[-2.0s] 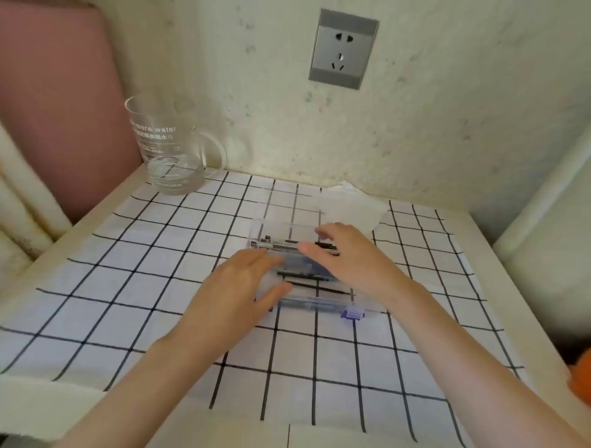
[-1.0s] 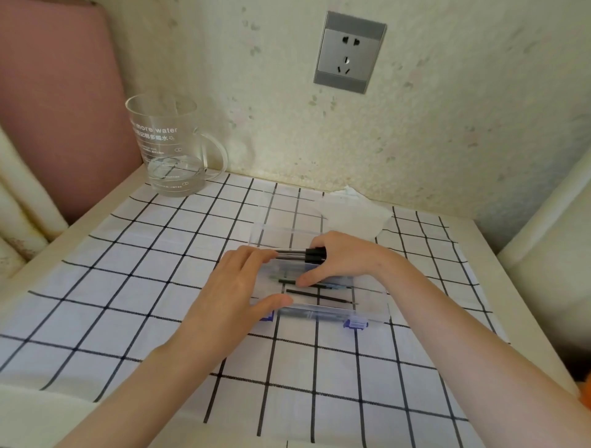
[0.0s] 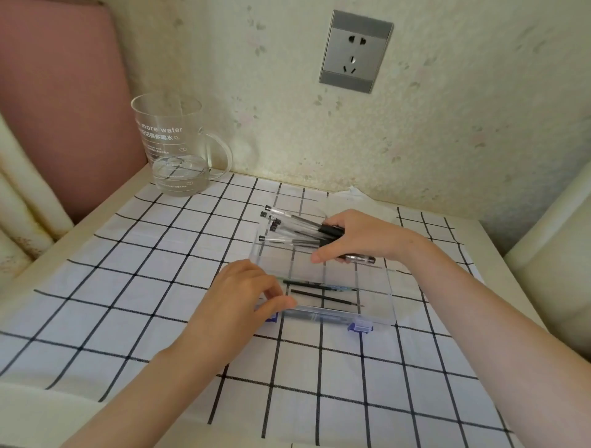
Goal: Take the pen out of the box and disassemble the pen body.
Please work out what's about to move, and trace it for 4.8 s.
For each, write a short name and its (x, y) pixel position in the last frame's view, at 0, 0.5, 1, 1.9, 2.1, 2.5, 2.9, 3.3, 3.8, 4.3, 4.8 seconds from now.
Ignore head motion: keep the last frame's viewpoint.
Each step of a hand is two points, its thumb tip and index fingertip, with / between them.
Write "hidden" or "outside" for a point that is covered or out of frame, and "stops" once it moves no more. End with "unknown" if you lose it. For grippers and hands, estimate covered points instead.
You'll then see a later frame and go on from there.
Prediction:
bunch of black gel pens: (312, 236) (314, 361) (314, 380) (332, 382) stops
clear gel pen with black grip: hidden hidden hidden (303, 362) (305, 363) (304, 364) (296, 360) (281, 344) (289, 351) (296, 354) (299, 346)
clear pen cap with black clip: hidden hidden hidden (353, 362) (356, 364) (354, 364) (343, 360) (387, 377) (390, 403) stops
small metal pen tip cone: hidden hidden hidden hidden hidden hidden hidden (318, 333) (335, 353) (338, 358) (339, 346)
left hand: (300, 297)/(281, 307) (332, 381)/(318, 308) (299, 367)/(304, 361) (339, 362)/(341, 344) (346, 365)/(347, 348) (350, 370)/(347, 361) (346, 377)/(338, 353) (316, 361)/(312, 335) (328, 368)/(330, 346) (334, 371)/(330, 347) (336, 358)/(328, 337)
right hand: (308, 258)/(320, 252) (308, 384)/(322, 379) (298, 403)/(300, 337) (334, 363)/(336, 356) (338, 361)/(342, 353) (341, 360)/(342, 355) (338, 356)/(341, 355) (385, 365)/(385, 367) (378, 385)/(385, 377) (333, 355)/(325, 356) (336, 350)/(333, 340)

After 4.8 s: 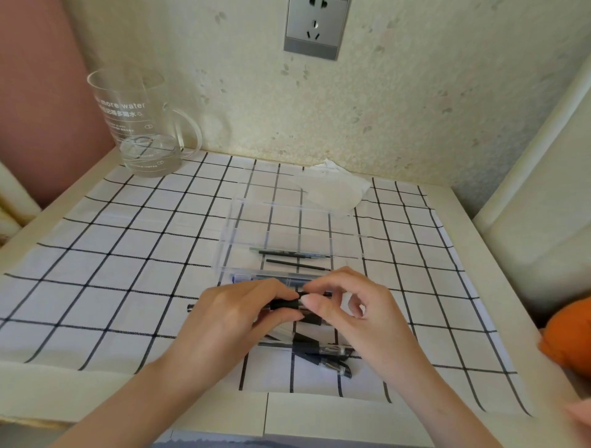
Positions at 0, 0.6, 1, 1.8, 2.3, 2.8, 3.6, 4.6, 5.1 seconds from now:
clear gel pen with black grip: (268, 304) (267, 299) (265, 307) (270, 301) (270, 297) (272, 299) (277, 300) (281, 299) (271, 292)
small metal pen tip cone: (306, 301) (308, 296) (305, 306) (315, 298) (308, 294) (313, 297) (348, 322) (355, 309) (359, 302)
left hand: (303, 311)/(297, 295) (300, 304)/(294, 291) (302, 318)/(296, 302) (314, 310)/(313, 296) (308, 303)/(308, 287) (309, 306)/(309, 291) (313, 306)/(312, 292) (318, 306)/(317, 289) (305, 299)/(305, 284)
right hand: (302, 304)/(300, 296) (313, 294)/(307, 297) (305, 304)/(303, 304) (318, 287)/(313, 298) (309, 296)/(306, 294) (312, 300)/(312, 294) (344, 327)/(348, 323) (318, 299)/(315, 294) (423, 224)/(420, 240)

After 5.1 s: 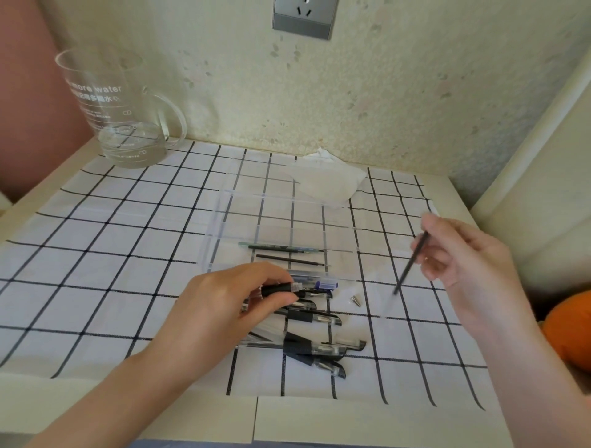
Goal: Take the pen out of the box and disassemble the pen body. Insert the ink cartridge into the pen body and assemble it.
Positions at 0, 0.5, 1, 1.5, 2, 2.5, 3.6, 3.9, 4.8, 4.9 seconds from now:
clear gel pen with black grip: (259, 291) (257, 296) (254, 296) (254, 296) (242, 279) (238, 272) (242, 280) (246, 284) stops
small metal pen tip cone: (356, 300) (356, 300) (356, 300) (356, 300) (356, 300) (356, 300) (356, 300) (353, 299) (303, 272) (301, 272)
black ink cartridge: (408, 268) (366, 312) stops
blue patterned ink cartridge: hidden hidden hidden hidden (301, 246) (325, 232) (279, 267) (283, 271) stops
left hand: (295, 298)/(296, 282) (295, 303)/(295, 286) (291, 304)/(290, 286) (291, 303)/(292, 285) (285, 281)/(277, 273) (270, 271)/(287, 252) (281, 282)/(290, 271) (285, 286)/(292, 279) (286, 290)/(293, 276) (286, 290)/(291, 276)
right hand: (422, 216)/(418, 234) (367, 248)/(370, 258) (289, 261)/(286, 261) (287, 266)/(286, 265) (316, 239)/(311, 232) (381, 202)/(369, 203) (350, 287)/(353, 283) (347, 300)/(353, 288) (307, 275)/(301, 265) (302, 279)/(296, 262)

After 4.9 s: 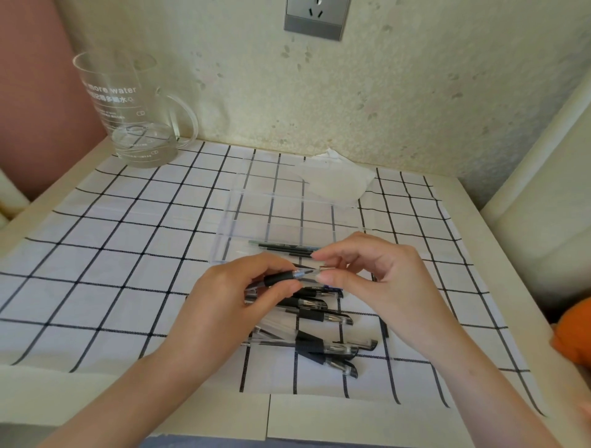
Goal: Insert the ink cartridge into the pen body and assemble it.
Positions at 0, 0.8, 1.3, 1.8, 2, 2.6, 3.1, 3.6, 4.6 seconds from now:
clear gel pen with black grip: (260, 282) (262, 285) (257, 307) (259, 305) (260, 304) (265, 286) (240, 293) (257, 300) (269, 296)
small metal pen tip cone: (317, 271) (308, 279) (311, 308) (307, 306) (304, 306) (307, 278) (287, 282) (308, 290) (317, 291)
left hand: (300, 289)/(304, 275) (305, 294)/(305, 277) (306, 319)/(302, 302) (314, 313)/(313, 296) (311, 313)/(310, 296) (299, 288)/(313, 277) (270, 298)/(283, 290) (293, 307)/(307, 293) (307, 304)/(321, 289)
right hand: (316, 278)/(310, 261) (309, 283)/(301, 275) (323, 290)/(303, 281) (310, 303)/(303, 295) (310, 305)/(304, 295) (320, 276)/(310, 272) (317, 307)/(312, 269) (313, 307)/(307, 276) (321, 288)/(316, 279)

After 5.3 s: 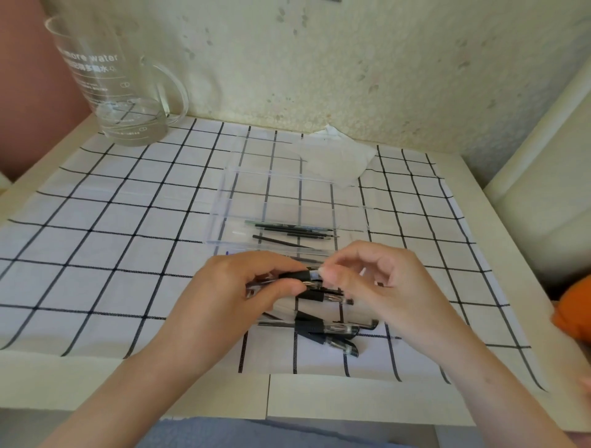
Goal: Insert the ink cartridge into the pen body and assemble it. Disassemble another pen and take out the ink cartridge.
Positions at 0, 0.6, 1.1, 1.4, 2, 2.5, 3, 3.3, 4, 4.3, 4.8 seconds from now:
clear gel pen with black grip: (268, 280) (263, 266) (268, 272) (264, 266) (270, 273) (306, 228) (301, 191) (281, 200) stops
clear pen cap with black clip: (364, 323) (368, 275) (343, 263) (352, 254) (321, 268) (349, 216) (339, 190) (316, 207) stops
small metal pen tip cone: (320, 274) (319, 254) (324, 264) (322, 256) hidden hidden hidden hidden hidden hidden hidden
clear gel pen with black grip: hidden hidden hidden hidden hidden (290, 325) (290, 325) (278, 324) (266, 279) (259, 288) (261, 295)
clear pen cap with black clip: hidden hidden hidden hidden hidden (341, 330) (341, 330) (341, 329) (323, 268) (309, 273) (304, 274)
left hand: (306, 289)/(321, 271) (290, 269)/(308, 255) (294, 278)/(309, 261) (290, 273)/(308, 259) (286, 278)/(307, 269) (287, 266)/(289, 219) (310, 319)/(305, 306) (310, 349)/(309, 317) (288, 288)/(288, 272) (308, 288)/(309, 280) (314, 290)/(306, 292)
right hand: (318, 274)/(318, 272) (376, 284)/(380, 278) (358, 260)/(347, 252) (370, 257)/(358, 246) (327, 271)/(319, 262) (365, 213)/(356, 201) (360, 193)/(344, 176) (353, 203)/(331, 178) (306, 268)/(292, 267) (294, 274)/(299, 276) (299, 275)/(303, 285)

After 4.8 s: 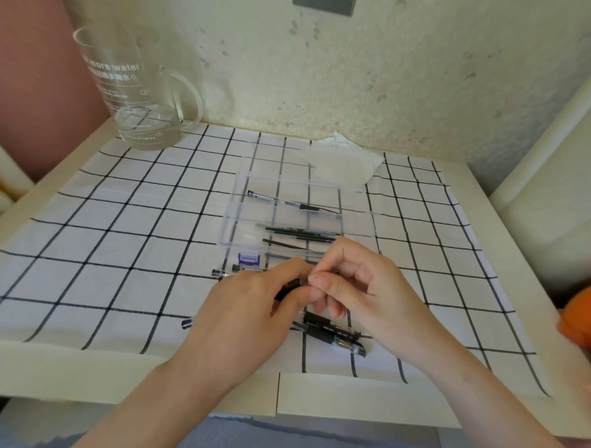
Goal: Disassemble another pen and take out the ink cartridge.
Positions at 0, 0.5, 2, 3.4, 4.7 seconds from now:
clear gel pen with black grip: (278, 293) (261, 262) (276, 283) (280, 285) (273, 278)
clear pen cap with black clip: (316, 275) (339, 298) (339, 316) stops
left hand: (325, 291)/(317, 293) (292, 271)/(284, 254) (311, 286)/(314, 272) (317, 290)/(320, 274) (310, 282)/(311, 267)
right hand: (310, 277)/(314, 286) (340, 297)/(336, 291) (313, 287)/(312, 269) (318, 274)/(315, 273) (346, 289)/(347, 284)

